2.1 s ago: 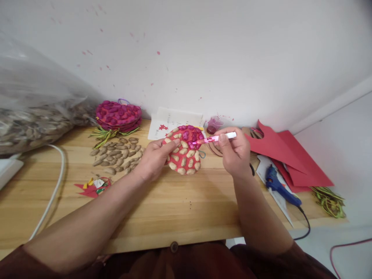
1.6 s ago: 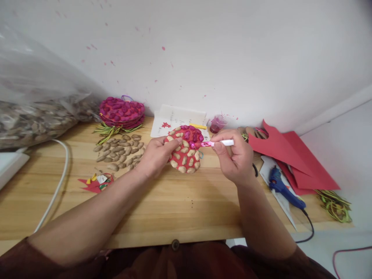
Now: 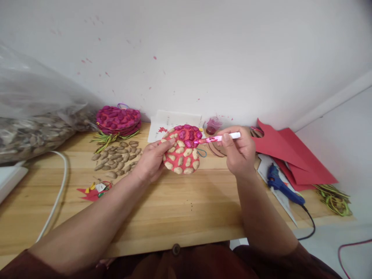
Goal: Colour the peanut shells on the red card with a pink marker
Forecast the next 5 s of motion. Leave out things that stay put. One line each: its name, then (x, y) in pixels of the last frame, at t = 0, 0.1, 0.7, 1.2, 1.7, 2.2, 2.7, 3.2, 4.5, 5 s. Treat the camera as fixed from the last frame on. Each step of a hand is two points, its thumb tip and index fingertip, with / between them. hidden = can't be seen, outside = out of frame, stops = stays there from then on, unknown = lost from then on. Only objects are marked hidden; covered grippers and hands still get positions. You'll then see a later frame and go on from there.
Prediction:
round red card with peanut shells: (182, 149) (182, 149) (182, 149) (181, 149) (180, 148) (184, 141) stops
left hand: (178, 140)/(176, 146) (179, 140)/(176, 146) (178, 141)/(177, 144) (177, 142)/(177, 144) (179, 141)/(176, 143) (183, 146)/(172, 155) (184, 146)/(174, 153) stops
right hand: (224, 135)/(219, 136) (221, 137)/(217, 138) (223, 137)/(218, 138) (222, 138)/(217, 138) (218, 142)/(215, 142) (220, 141)/(217, 140) (220, 142)/(217, 139) stops

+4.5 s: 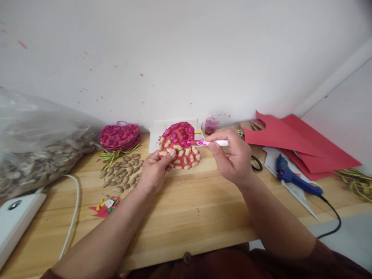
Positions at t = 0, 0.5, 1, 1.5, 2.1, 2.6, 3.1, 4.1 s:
round red card with peanut shells: (180, 146) (180, 146) (180, 146) (179, 146) (179, 145) (179, 146) (181, 147) (185, 156)
pink marker with white barrel: (208, 143) (208, 144) (208, 143) (207, 144) (205, 145) (206, 144) (202, 147) (224, 116)
left hand: (178, 151)/(171, 160) (178, 151)/(172, 159) (178, 151)/(173, 159) (178, 151)/(172, 157) (177, 150)/(172, 156) (178, 150)/(171, 158) (181, 152)/(173, 162) (186, 156)/(183, 163)
right hand: (211, 144)/(208, 143) (210, 144)/(208, 144) (211, 145)/(208, 143) (210, 144)/(207, 144) (209, 145)/(206, 145) (209, 145)/(206, 145) (205, 148)/(200, 147) (227, 111)/(226, 114)

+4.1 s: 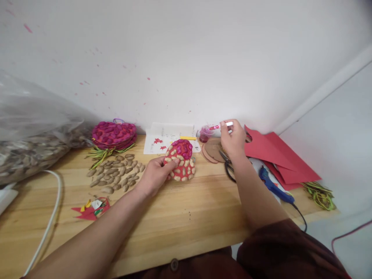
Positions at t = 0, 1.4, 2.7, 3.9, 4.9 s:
pink marker with white barrel: (219, 126) (203, 151) (204, 158) (202, 162) (200, 162)
left hand: (183, 160)/(178, 166) (184, 163)/(180, 167) (184, 164)/(181, 170) (181, 163)/(182, 169) (182, 163)/(175, 173)
right hand: (222, 123)/(221, 125) (205, 151)/(202, 147) (204, 160)/(202, 155) (203, 164)/(201, 159) (200, 164)/(198, 160)

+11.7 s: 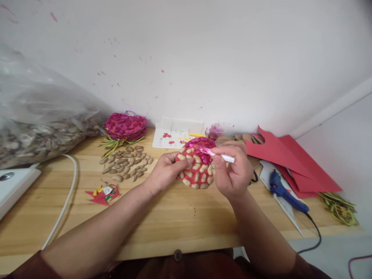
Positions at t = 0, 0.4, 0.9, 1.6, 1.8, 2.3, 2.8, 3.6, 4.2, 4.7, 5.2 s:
round red card with peanut shells: (196, 163) (197, 163) (197, 162) (192, 160) (193, 161) (193, 160) (193, 154) stops
pink marker with white barrel: (214, 154) (215, 153) (218, 152) (228, 122) (222, 125) (226, 123) (218, 150) (213, 157) (216, 156) (215, 160) (212, 163)
left hand: (199, 160)/(192, 166) (198, 160)/(192, 166) (198, 159)/(192, 165) (197, 162)/(191, 164) (198, 166)/(192, 165) (197, 162)/(193, 164) (192, 158)/(184, 166) (193, 161)/(186, 170) (194, 162)/(188, 170) stops
right hand: (216, 155)/(213, 150) (216, 155)/(214, 150) (219, 153)/(216, 149) (228, 119)/(227, 122) (220, 123)/(221, 127) (226, 120)/(225, 123) (223, 149)/(219, 145) (215, 159)/(212, 155) (219, 158)/(216, 153) (214, 162)/(212, 157) (212, 163)/(210, 158)

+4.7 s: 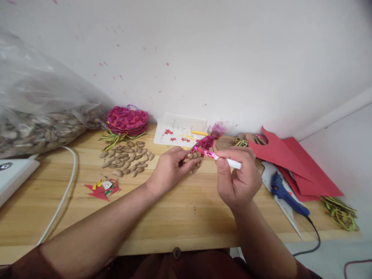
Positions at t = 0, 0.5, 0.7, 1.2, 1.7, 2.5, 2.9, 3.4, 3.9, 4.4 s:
round red card with peanut shells: (199, 153) (198, 152) (199, 154) (200, 157) (200, 158) stops
left hand: (196, 160)/(190, 167) (196, 160)/(191, 167) (197, 160)/(189, 168) (196, 160)/(190, 166) (199, 159)/(192, 165) (204, 159)/(196, 167) stops

